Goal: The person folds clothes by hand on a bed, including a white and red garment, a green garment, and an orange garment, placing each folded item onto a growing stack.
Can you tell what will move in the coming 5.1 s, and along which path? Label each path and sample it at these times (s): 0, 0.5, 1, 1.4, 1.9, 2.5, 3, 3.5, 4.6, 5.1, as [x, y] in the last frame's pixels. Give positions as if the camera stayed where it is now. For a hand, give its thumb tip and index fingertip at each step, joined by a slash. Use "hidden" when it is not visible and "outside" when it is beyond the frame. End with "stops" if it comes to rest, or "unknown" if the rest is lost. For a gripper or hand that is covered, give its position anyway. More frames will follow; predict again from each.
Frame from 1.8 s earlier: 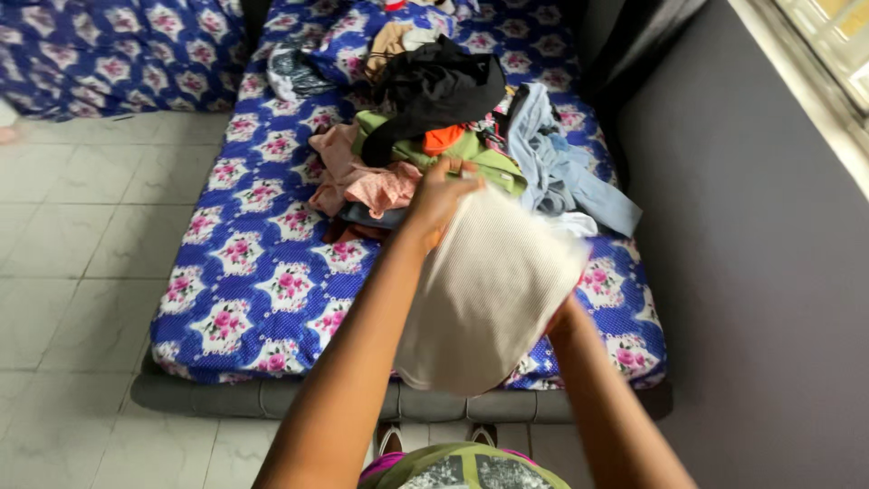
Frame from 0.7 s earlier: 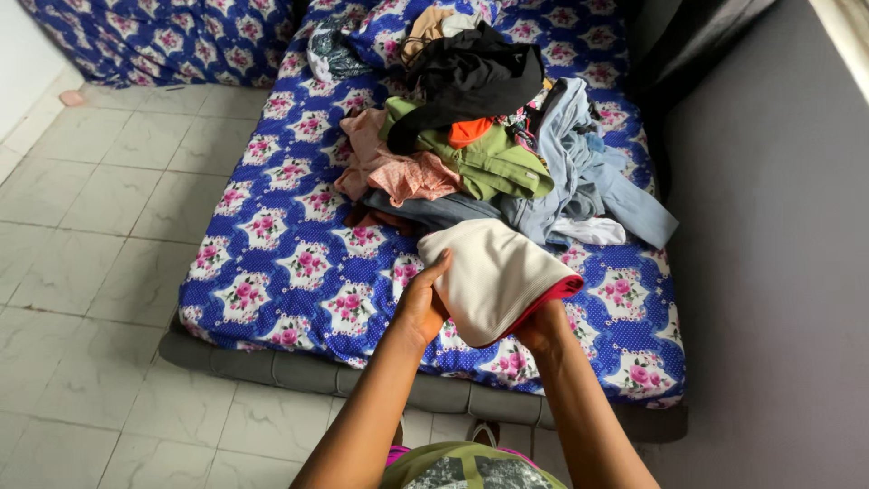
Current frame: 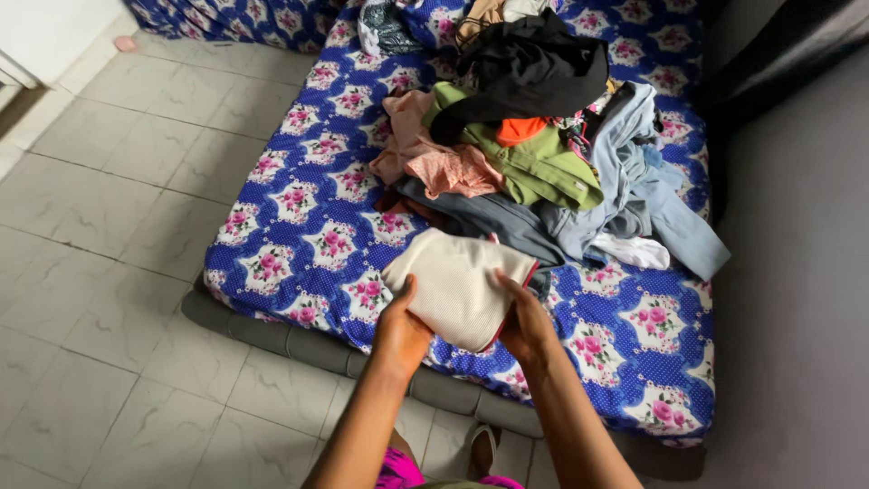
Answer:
white garment with red trim: [462, 288] [349, 261] [285, 235] [293, 244] [291, 235] [279, 244] stops
green shorts: [536, 163] [536, 163] [536, 163] [536, 163] [536, 163] [536, 163] [536, 163] [520, 179] [503, 326] [506, 284]
left hand: [403, 277]/[426, 267] [300, 246]/[320, 244] [251, 225]/[267, 233] [268, 238]/[253, 235] [266, 219]/[252, 212] [287, 249]/[263, 212] [395, 230]/[376, 204] [497, 229]/[477, 205] [474, 366]/[496, 339] [480, 243]/[488, 242]
right hand: [503, 270]/[482, 267] [370, 241]/[373, 234] [295, 221]/[309, 221] [307, 230]/[321, 209] [308, 208]/[313, 194] [323, 245]/[328, 228] [456, 229]/[455, 226] [535, 199]/[535, 188] [546, 322]/[537, 314] [573, 281]/[559, 273]

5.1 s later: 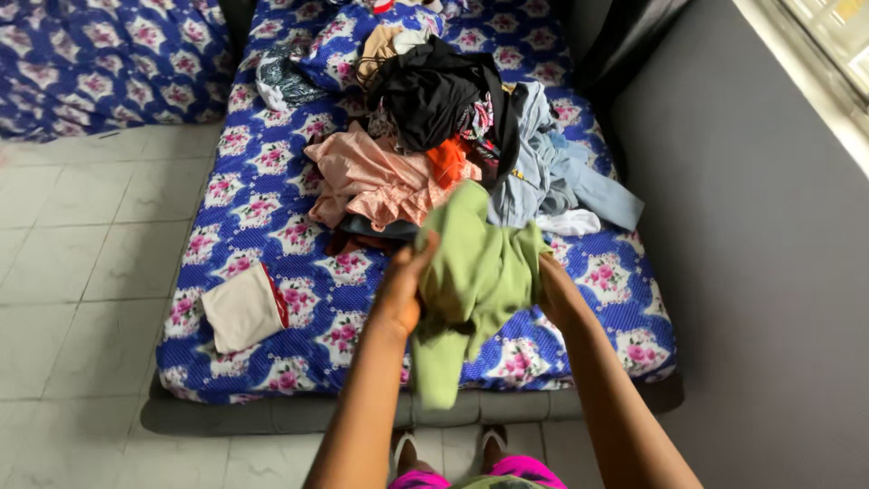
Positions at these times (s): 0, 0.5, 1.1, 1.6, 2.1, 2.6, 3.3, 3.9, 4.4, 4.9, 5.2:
green shorts: [472, 278] [493, 278] [503, 301] [493, 285] [473, 272] [486, 255] [465, 285] [475, 316] [476, 315] [473, 309] [462, 291]
left hand: [441, 245]/[447, 243] [494, 222]/[484, 198] [438, 253]/[459, 249] [454, 244]/[467, 246] [480, 223]/[479, 221] [446, 226]/[456, 224] [472, 271]/[474, 257] [446, 274]/[457, 273] [457, 307]/[453, 289] [457, 281]/[465, 271] [448, 282]/[446, 264]
right hand: [527, 258]/[514, 255] [502, 261]/[501, 229] [540, 226]/[525, 217] [527, 218]/[529, 205] [491, 244]/[488, 232] [526, 222]/[528, 198] [485, 273]/[486, 251] [487, 296]/[499, 268] [510, 275]/[497, 261] [506, 275]/[511, 255] [506, 267]/[502, 248]

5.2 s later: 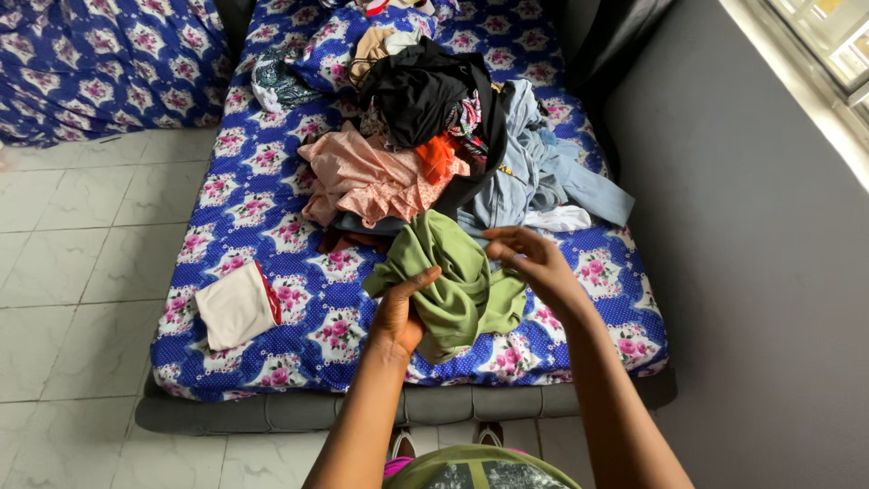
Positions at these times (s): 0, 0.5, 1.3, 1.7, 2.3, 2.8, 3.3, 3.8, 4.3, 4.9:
green shorts: [454, 285] [477, 296] [470, 292] [453, 285] [452, 270] [480, 257] [445, 272] [490, 259] [530, 234] [470, 291]
left hand: [434, 272]/[433, 255] [473, 304]/[468, 293] [429, 258]/[444, 243] [431, 266]/[436, 252] [414, 239]/[417, 224] [412, 253]/[417, 249] [446, 252]/[450, 242] [416, 274]/[417, 273] [394, 286]/[395, 278] [463, 265]/[445, 225]
right hand: [491, 256]/[488, 239] [521, 232]/[509, 239] [517, 235]/[517, 229] [476, 290]/[464, 278] [530, 217]/[525, 201] [608, 186]/[594, 178] [455, 293]/[465, 238] [563, 182]/[538, 190] [669, 158]/[645, 157] [490, 241]/[491, 221]

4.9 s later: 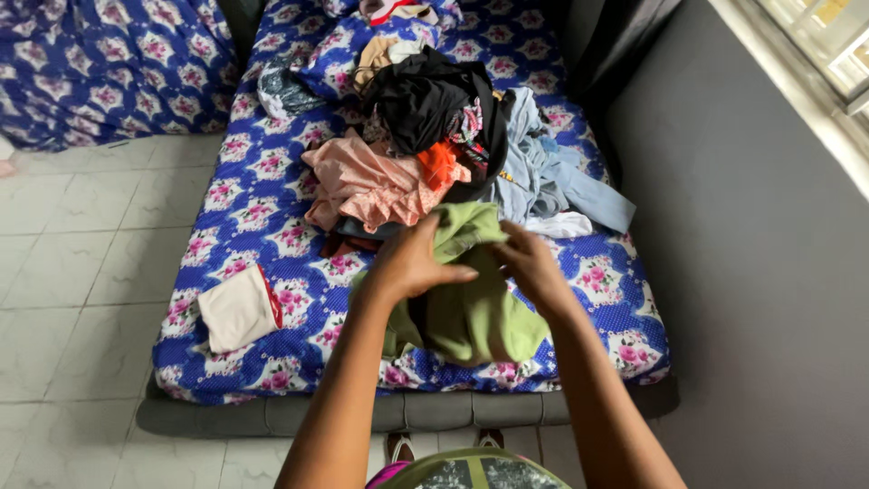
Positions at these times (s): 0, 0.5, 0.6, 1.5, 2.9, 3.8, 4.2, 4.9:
green shorts: [468, 296] [496, 256] [485, 268] [469, 308] [484, 293] [483, 241] [488, 295] [478, 293]
left hand: [461, 270]/[444, 230] [409, 273]/[417, 270] [417, 254]/[433, 254] [419, 262]/[427, 259] [485, 248]/[481, 251] [451, 195]/[443, 186] [475, 205]/[472, 219] [421, 235]/[436, 229]
right hand: [489, 247]/[490, 226] [577, 176]/[563, 161] [580, 184]/[580, 171] [483, 258]/[474, 258] [499, 207]/[487, 214] [510, 158]/[516, 143] [487, 235]/[492, 220] [488, 258]/[492, 241]

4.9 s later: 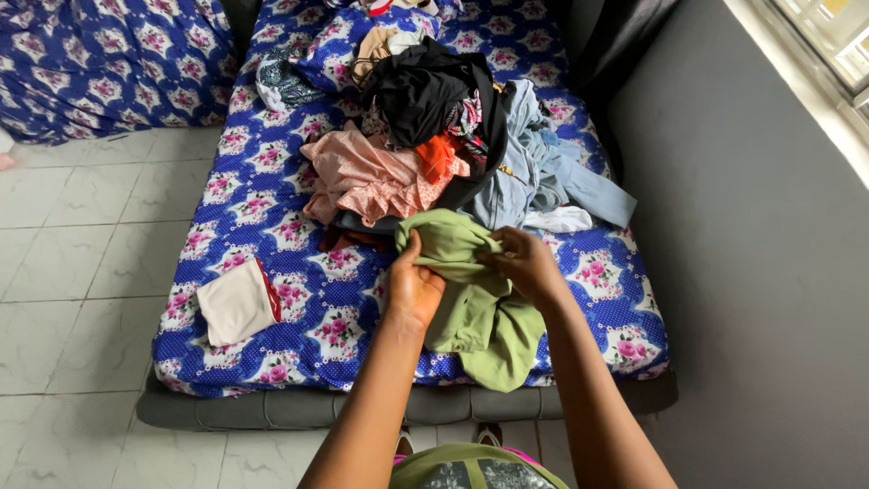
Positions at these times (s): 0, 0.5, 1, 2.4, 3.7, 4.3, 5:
green shorts: [472, 292] [480, 295] [479, 283] [508, 273] [470, 268] [459, 290] [473, 272]
left hand: [414, 234]/[430, 227] [467, 261]/[467, 258] [430, 238]/[449, 228] [452, 292]/[450, 273] [456, 257]/[463, 245] [447, 238]/[449, 234] [382, 240]/[384, 218]
right hand: [482, 257]/[487, 239] [509, 235]/[497, 233] [485, 264]/[489, 253] [673, 171]/[669, 140] [510, 247]/[508, 241] [478, 291]/[489, 252] [589, 217]/[576, 220]

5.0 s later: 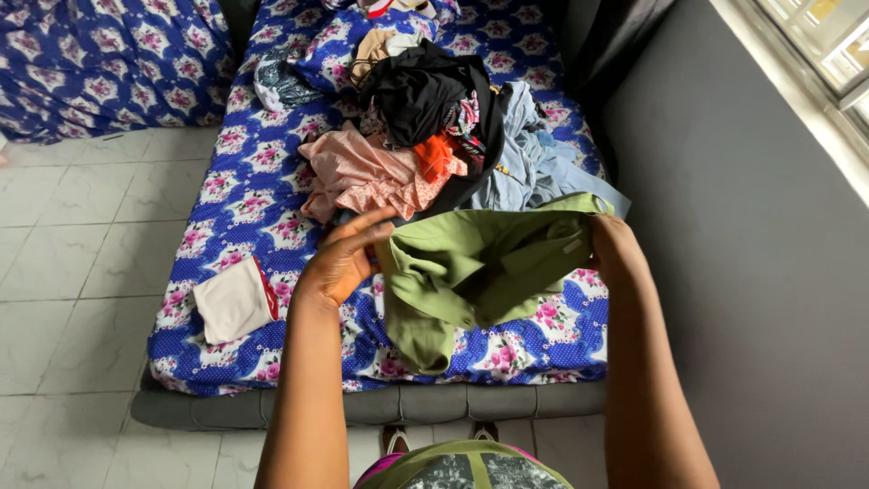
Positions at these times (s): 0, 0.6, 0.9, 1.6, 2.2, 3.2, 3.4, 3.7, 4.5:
green shorts: [475, 269] [474, 260] [479, 252] [491, 252] [475, 259] [447, 274] [467, 301] [482, 293] [496, 280]
left hand: [387, 234]/[388, 214] [379, 207]/[381, 196] [359, 179]/[362, 164] [368, 188]/[375, 172] [338, 185]/[353, 176] [362, 176]/[346, 173] [431, 200]/[429, 172] [485, 225]/[507, 178] [439, 263]/[446, 233]
right hand: [590, 217]/[577, 220] [630, 184]/[626, 166] [659, 199]/[675, 163] [688, 191]/[682, 167] [635, 209]/[622, 189] [558, 276]/[540, 262] [523, 273]/[505, 262] [522, 230]/[517, 213] [564, 217]/[569, 197]

